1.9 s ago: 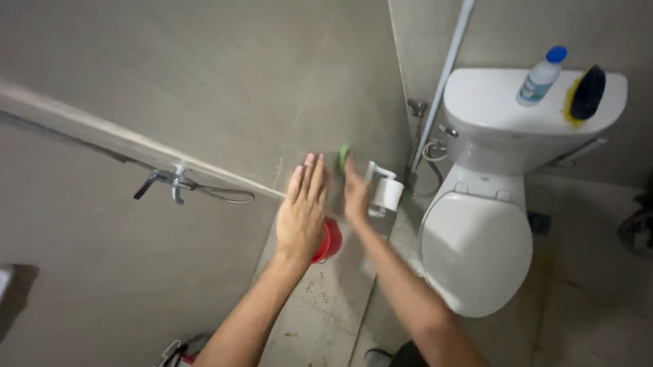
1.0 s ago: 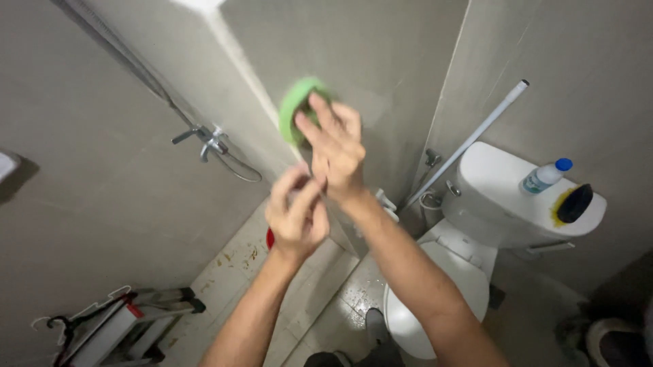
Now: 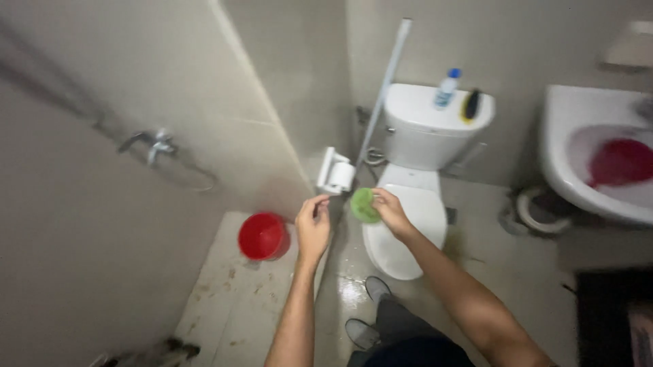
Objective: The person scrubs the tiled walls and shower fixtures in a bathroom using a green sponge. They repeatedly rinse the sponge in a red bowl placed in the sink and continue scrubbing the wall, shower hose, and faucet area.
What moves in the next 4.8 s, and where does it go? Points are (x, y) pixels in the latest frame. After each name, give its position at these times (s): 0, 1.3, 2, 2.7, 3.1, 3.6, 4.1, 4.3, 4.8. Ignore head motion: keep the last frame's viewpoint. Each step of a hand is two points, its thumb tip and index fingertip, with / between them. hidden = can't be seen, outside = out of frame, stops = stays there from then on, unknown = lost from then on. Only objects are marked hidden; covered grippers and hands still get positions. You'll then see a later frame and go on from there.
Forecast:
green round sponge: (364, 205) outside (643, 155) hidden hidden outside (624, 166) (628, 163) (631, 147)
left hand: (323, 205)/(325, 197) outside outside/(650, 150) (645, 165)/(630, 152) (645, 164)/(628, 136) outside (638, 163)/(622, 154) (639, 165)/(623, 153) (641, 150)/(625, 138)
right hand: (373, 202)/(365, 193) outside (624, 169)/(627, 151) (621, 158)/(610, 163) (640, 159)/(633, 163) outside (622, 176)/(612, 166) (620, 162)/(611, 164) (634, 146)/(629, 146)

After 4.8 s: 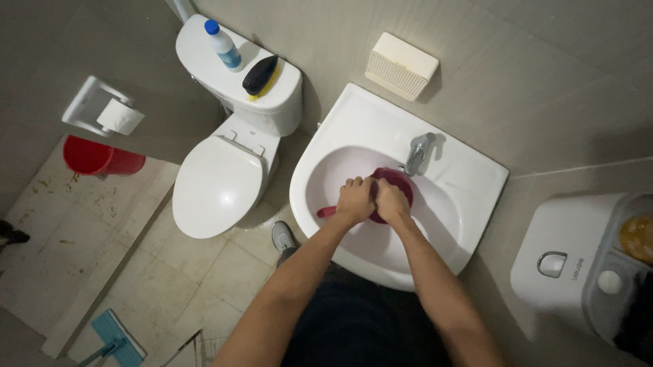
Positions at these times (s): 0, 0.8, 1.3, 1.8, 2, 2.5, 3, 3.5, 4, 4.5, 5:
green round sponge: (373, 190) (359, 165) (103, 177) outside outside outside outside outside outside outside outside
left hand: (371, 197)/(371, 179) (325, 184)/(322, 160) (29, 227)/(7, 207) outside outside outside outside outside outside outside outside
right hand: (380, 190)/(381, 188) (351, 169)/(365, 156) (103, 184)/(99, 161) outside outside outside outside outside outside outside outside

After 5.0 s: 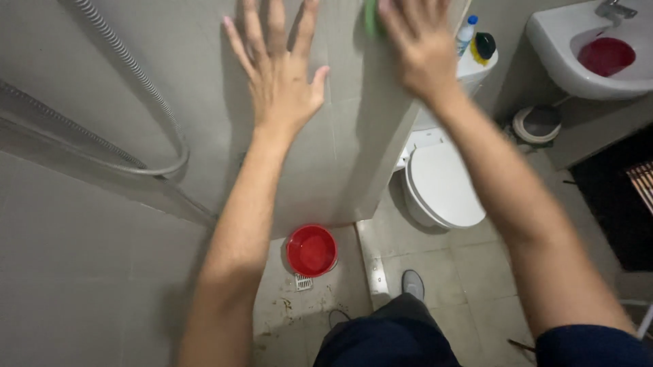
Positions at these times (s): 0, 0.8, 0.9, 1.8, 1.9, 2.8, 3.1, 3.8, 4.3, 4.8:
green round sponge: (375, 16) hidden hidden outside outside (313, 1) (307, 8) (298, 57) (293, 83) outside
left hand: (323, 70)/(310, 5) (314, 76)/(295, 5) (313, 73)/(294, 3) (272, 71)/outside (282, 68)/outside (272, 80)/(249, 18) (267, 88)/(233, 24) (241, 97)/(221, 32) (249, 108)/(193, 45) (233, 108)/(153, 56)

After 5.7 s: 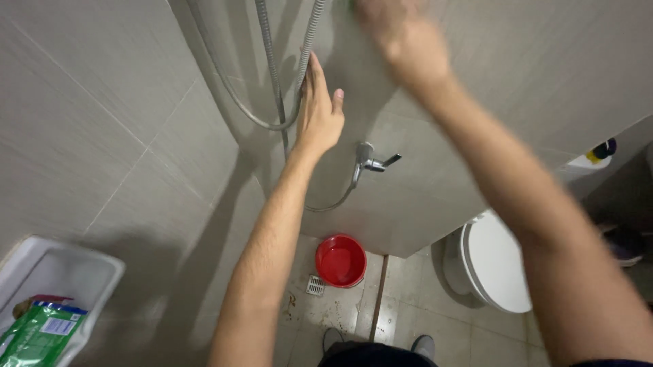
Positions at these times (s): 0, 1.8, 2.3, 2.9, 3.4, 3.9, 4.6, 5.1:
green round sponge: (356, 6) hidden (388, 123) (372, 64) (465, 173) (572, 104) (485, 217) (466, 209)
left hand: (339, 90)/(308, 52) (328, 90)/(308, 57) (331, 101)/(312, 59) (351, 107)/(341, 64) (380, 122)/(372, 77) (472, 153)/(511, 112) (467, 163)/(527, 127) (465, 157)/(526, 117)

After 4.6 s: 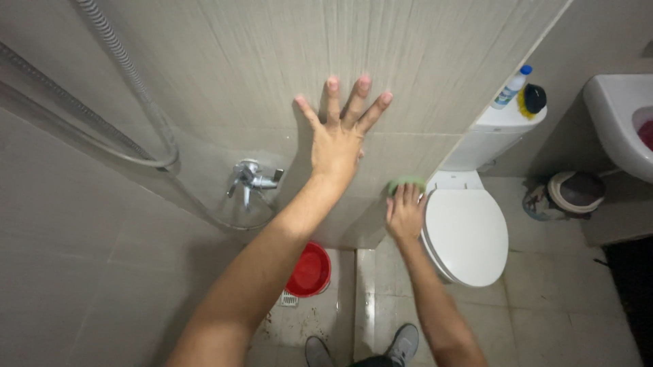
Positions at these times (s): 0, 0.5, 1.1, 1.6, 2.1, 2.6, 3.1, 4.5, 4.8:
green round sponge: (406, 187) (387, 183) (365, 178) (368, 54) (340, 176) (298, 104) (291, 143) (312, 172) (261, 46)
left hand: (356, 144)/(388, 98) (350, 138)/(382, 88) (336, 194)/(332, 156) (332, 200)/(309, 162) (319, 201)/(288, 174) (318, 196)/(285, 171) (292, 186)/(252, 161) (270, 186)/(243, 170) (272, 185)/(244, 173)

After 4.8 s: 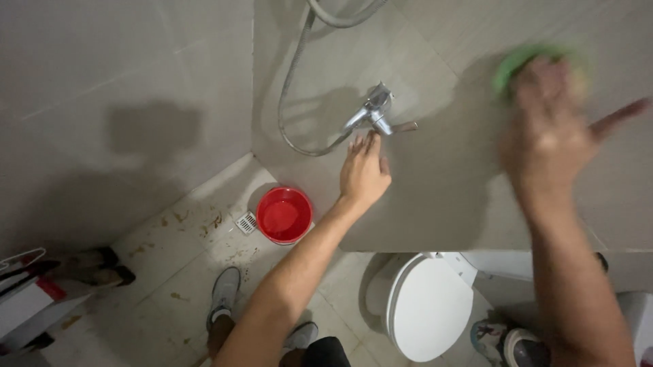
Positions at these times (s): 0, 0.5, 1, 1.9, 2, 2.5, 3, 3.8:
green round sponge: (537, 71) (407, 84) (471, 147) (366, 157) (377, 151) hidden hidden (375, 187)
left hand: (381, 160)/(373, 130) (377, 156)/(369, 134) (361, 141)/(361, 129) (349, 155)/(351, 152) (350, 156)/(350, 152) (351, 150)/(351, 147) (350, 150)/(354, 150) (349, 168)/(368, 156)
right hand: (522, 112)/(507, 87) (416, 122)/(407, 102) (464, 168)/(453, 156) (363, 173)/(368, 164) (368, 169)/(375, 162) (350, 159)/(369, 156) (353, 158)/(372, 157) (365, 201)/(386, 189)

